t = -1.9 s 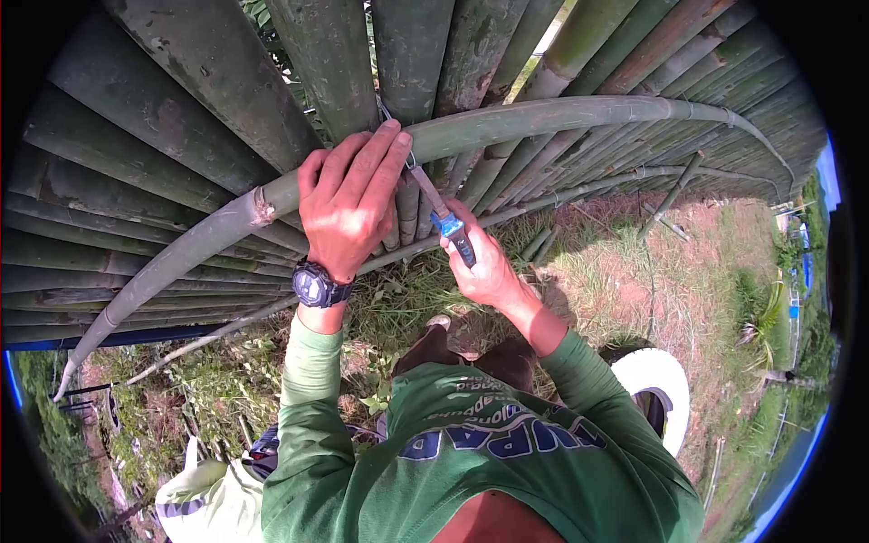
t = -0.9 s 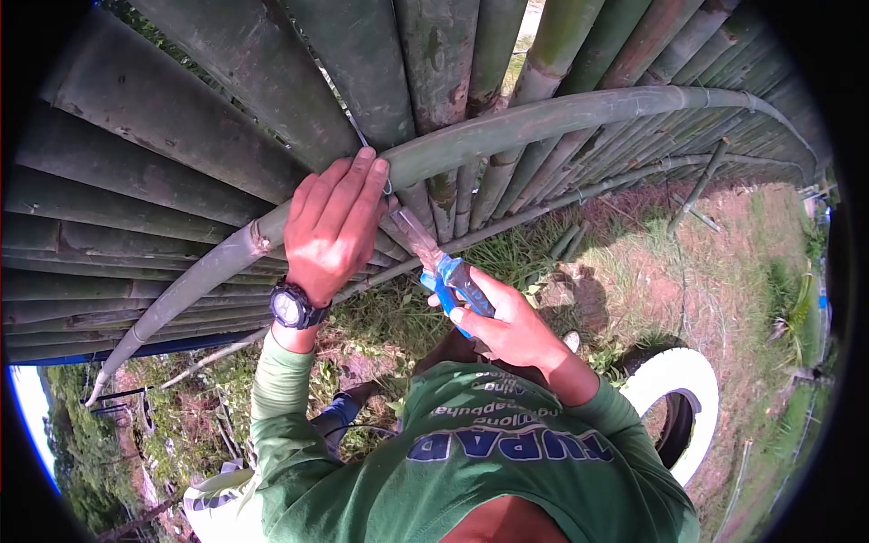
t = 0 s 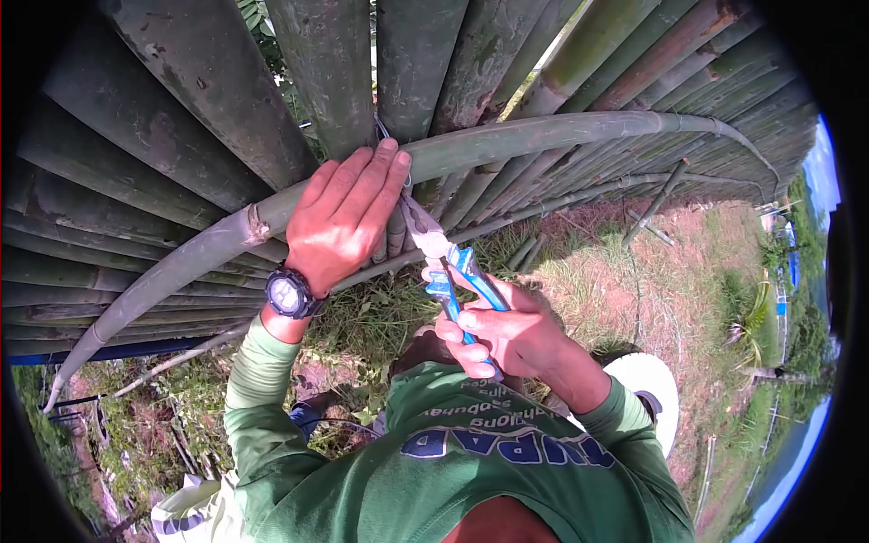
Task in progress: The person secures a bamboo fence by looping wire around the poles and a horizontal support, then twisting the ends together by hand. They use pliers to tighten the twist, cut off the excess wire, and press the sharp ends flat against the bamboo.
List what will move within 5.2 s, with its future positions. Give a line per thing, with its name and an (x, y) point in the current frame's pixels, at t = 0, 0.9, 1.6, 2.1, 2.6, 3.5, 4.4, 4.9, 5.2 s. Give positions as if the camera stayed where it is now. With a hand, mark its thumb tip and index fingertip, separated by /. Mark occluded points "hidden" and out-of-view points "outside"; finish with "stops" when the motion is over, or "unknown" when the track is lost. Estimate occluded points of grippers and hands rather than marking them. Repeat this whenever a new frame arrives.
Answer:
blue-handled pliers: (444, 259) (457, 254) (462, 245) (455, 242) (434, 255) (447, 265) (449, 269) (497, 299) hidden
right hand: (465, 316)/(438, 277) (475, 303)/(454, 268) (484, 287)/(477, 254) (477, 284)/(467, 255) (433, 303)/(418, 260) (453, 307)/(434, 268) (457, 319)/(442, 268) (500, 343)/(473, 283) outside

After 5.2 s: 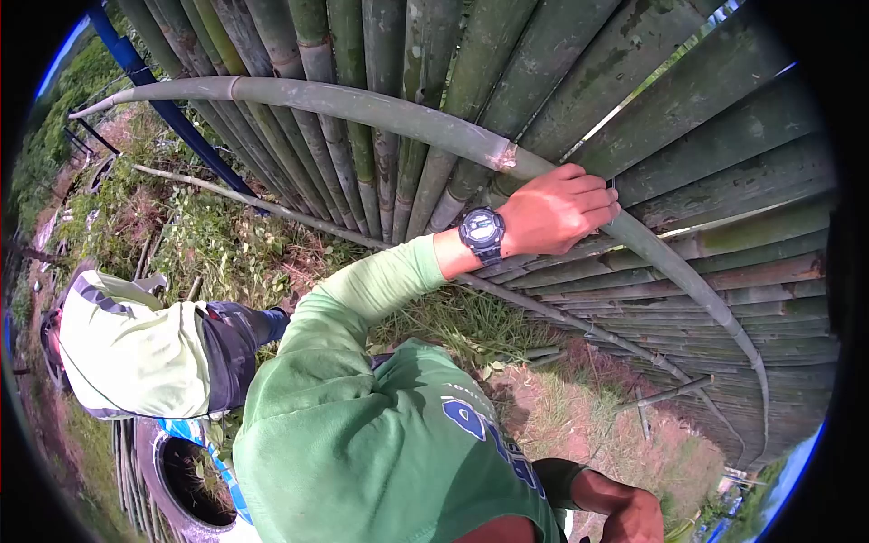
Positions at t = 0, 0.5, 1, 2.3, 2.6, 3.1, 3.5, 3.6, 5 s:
blue-handled pliers: hidden hidden hidden (598, 436) (620, 385) (634, 208) (618, 193) (631, 194) (561, 381)
piece of metal tie wire: (612, 185) (614, 186) (612, 205) (587, 186) (597, 184) (612, 190) hidden hidden (555, 370)
left hand: (594, 223)/(614, 206) (591, 225)/(620, 207) (585, 228)/(597, 230) (566, 218)/(560, 211) (564, 218)/(569, 204) (567, 205)/(578, 199) (578, 209)/(586, 212) (577, 216)/(587, 218) (537, 359)/(539, 354)
right hand: outside outside outside (586, 452)/(586, 424) (600, 397)/(615, 367) (628, 214)/(642, 206) (615, 210)/(634, 202) (627, 206)/(647, 199) (560, 382)/(565, 379)

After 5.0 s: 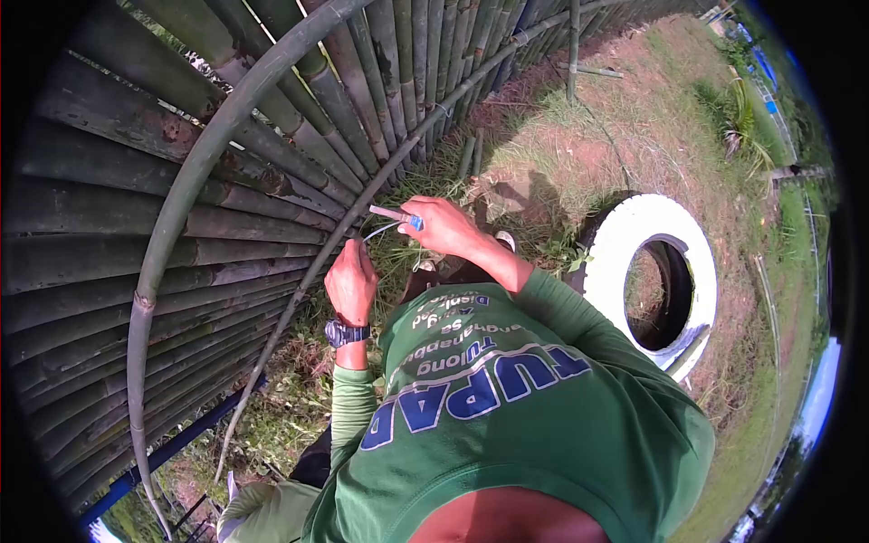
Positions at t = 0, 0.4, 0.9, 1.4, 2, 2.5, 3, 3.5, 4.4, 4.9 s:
blue-handled pliers: (405, 219) (420, 217) (416, 215) (423, 218) (424, 221) (422, 237) (436, 230) (437, 237) (497, 213) (438, 215)
piece of metal tie wire: (379, 231) (387, 220) (403, 259) (389, 254) (366, 229) (331, 171) (365, 198) (337, 256) (327, 278) (329, 288)
left hand: (362, 246)/(360, 241) (410, 237)/(413, 237) (407, 239)/(411, 245) (384, 231)/(390, 236) (345, 216)/(350, 211) (348, 219)/(366, 219) (369, 215)/(371, 211) (389, 243)/(392, 235) (376, 261)/(372, 255) (282, 233)/(290, 209)
right hand: (404, 222)/(408, 211) (414, 227)/(417, 222) (406, 224)/(411, 218) (408, 222)/(421, 219) (410, 227)/(411, 223) (403, 230)/(404, 232) (418, 231)/(413, 219) (422, 236)/(416, 219) (485, 223)/(496, 220) (424, 225)/(419, 205)

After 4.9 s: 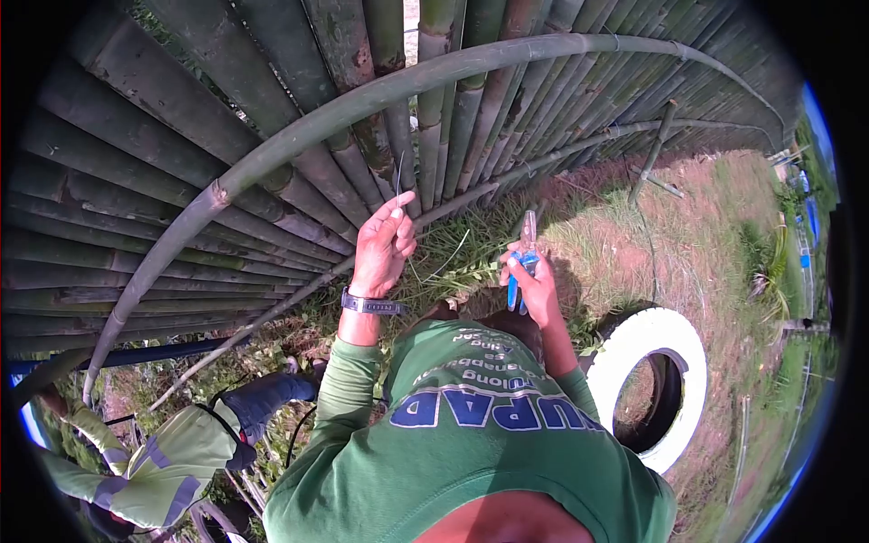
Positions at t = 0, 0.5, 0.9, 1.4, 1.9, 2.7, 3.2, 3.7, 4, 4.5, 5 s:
blue-handled pliers: (524, 255) (508, 250) (517, 265) (514, 266) (510, 273) (532, 253) (611, 203) (590, 186) (564, 180) (605, 175) (606, 105)
piece of metal tie wire: (418, 276) (411, 275) (426, 274) (428, 272) (426, 260) (488, 207) (564, 197) (542, 169) (508, 157) (529, 108) (492, 21)
left hand: (398, 207)/(410, 190) (382, 216)/(393, 197) (411, 222)/(418, 206) (408, 213)/(415, 201) (398, 207)/(403, 200) (463, 218)/(449, 191) (541, 220)/(527, 221) (504, 220)/(497, 224) (482, 207)/(491, 196) (454, 113)/(441, 96) (403, 74)/(399, 70)
right hand: (510, 259)/(510, 241) (494, 262)/(502, 230) (506, 271)/(521, 246) (506, 281)/(505, 256) (488, 275)/(489, 256) (518, 253)/(510, 241) (598, 202)/(588, 197) (576, 190)/(564, 190) (544, 178)/(532, 178) (581, 172)/(570, 160) (586, 92)/(571, 80)

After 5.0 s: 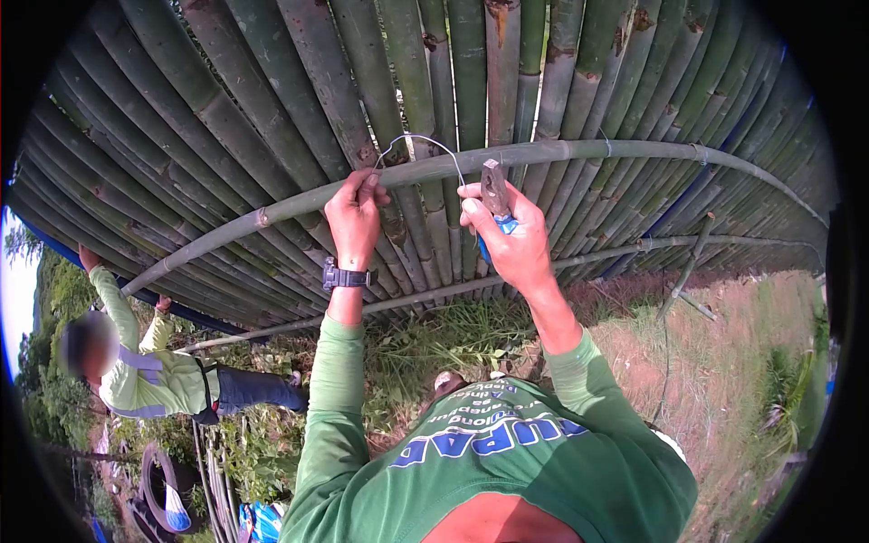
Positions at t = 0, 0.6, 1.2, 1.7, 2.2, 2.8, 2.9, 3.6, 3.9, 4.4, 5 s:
blue-handled pliers: (497, 208) (483, 162) (409, 186) (403, 201) (388, 189) (436, 202) (450, 215) (441, 272) (436, 284) (428, 302) (429, 305)
piece of metal tie wire: (428, 140) (430, 85) (386, 122) (383, 158) (370, 161) (357, 164) (361, 153) (363, 159) (369, 164) (367, 169) (372, 162)
left hand: (375, 173)/(377, 169) (363, 106)/(368, 84) (358, 90)/(363, 82) (347, 147)/(352, 128) (412, 223)/(401, 208) (356, 199)/(354, 188) (355, 187)/(353, 169) (361, 196)/(358, 176) (367, 196)/(367, 176) (364, 189)/(370, 173) (372, 183)/(375, 168)
right hand: (472, 197)/(469, 188) (458, 150)/(458, 147) (399, 178)/(405, 165) (402, 201)/(406, 192) (392, 195)/(401, 189) (421, 201)/(429, 203) (437, 215)/(444, 221) (435, 276)/(447, 280) (432, 287)/(442, 290) (423, 292)/(423, 290) (420, 300)/(426, 294)

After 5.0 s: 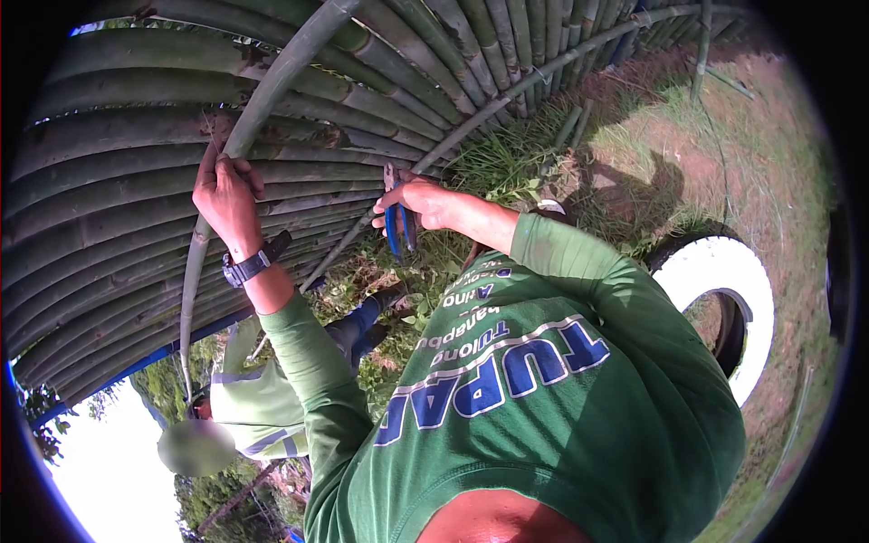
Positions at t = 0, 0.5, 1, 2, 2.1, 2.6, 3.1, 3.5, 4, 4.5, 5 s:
blue-handled pliers: (394, 201) (377, 178) (339, 141) (316, 133) (317, 134) (340, 152) (323, 169) (272, 190) (286, 204) (301, 166) (289, 164)
piece of metal tie wire: (212, 134) (210, 130) (212, 118) (219, 112) (219, 113) (236, 133) (246, 132) (248, 127) (247, 129) (247, 127) (254, 117)
left hand: (225, 153)/(223, 133) (219, 150)/(221, 127) (188, 150)/(195, 131) (179, 142)/(189, 125) (181, 143)/(190, 125) (251, 145)/(247, 132) (259, 146)/(265, 138) (274, 126)/(275, 115) (264, 131)/(273, 114) (286, 121)/(291, 111) (299, 120)/(294, 108)
right hand: (379, 203)/(386, 190) (372, 193)/(370, 182) (348, 159)/(349, 143) (327, 155)/(337, 142) (325, 159)/(334, 143) (355, 168)/(356, 147) (330, 196)/(323, 179) (276, 213)/(274, 197) (289, 233)/(287, 219) (304, 186)/(305, 178) (291, 185)/(299, 179)

